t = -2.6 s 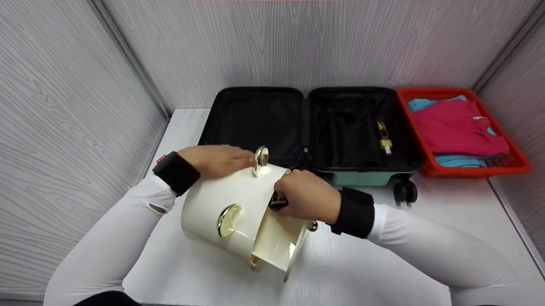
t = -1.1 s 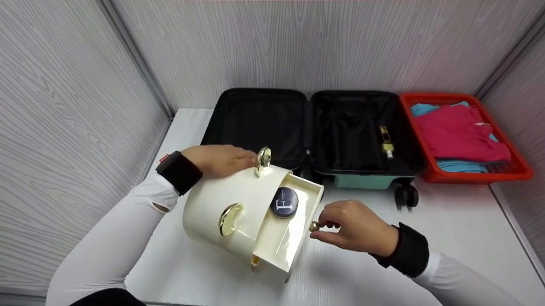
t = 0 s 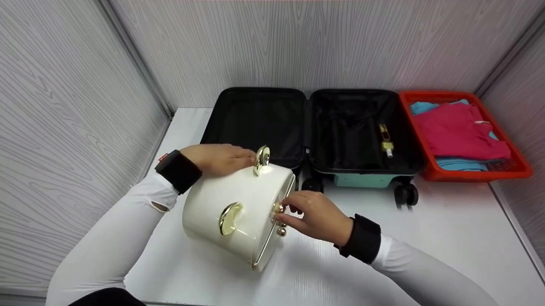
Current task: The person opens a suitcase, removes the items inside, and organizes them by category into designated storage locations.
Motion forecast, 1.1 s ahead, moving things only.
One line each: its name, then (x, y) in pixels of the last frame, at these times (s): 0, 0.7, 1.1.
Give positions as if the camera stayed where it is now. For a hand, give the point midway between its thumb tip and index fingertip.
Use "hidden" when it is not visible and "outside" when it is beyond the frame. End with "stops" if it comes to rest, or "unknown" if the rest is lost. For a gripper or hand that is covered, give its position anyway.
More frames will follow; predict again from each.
right hand: (275, 210) (278, 224) (278, 226)

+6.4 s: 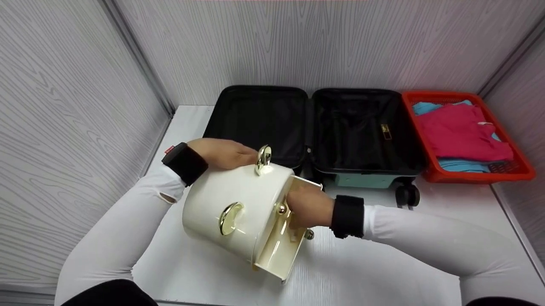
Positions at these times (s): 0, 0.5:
right hand: (293, 214) (291, 202)

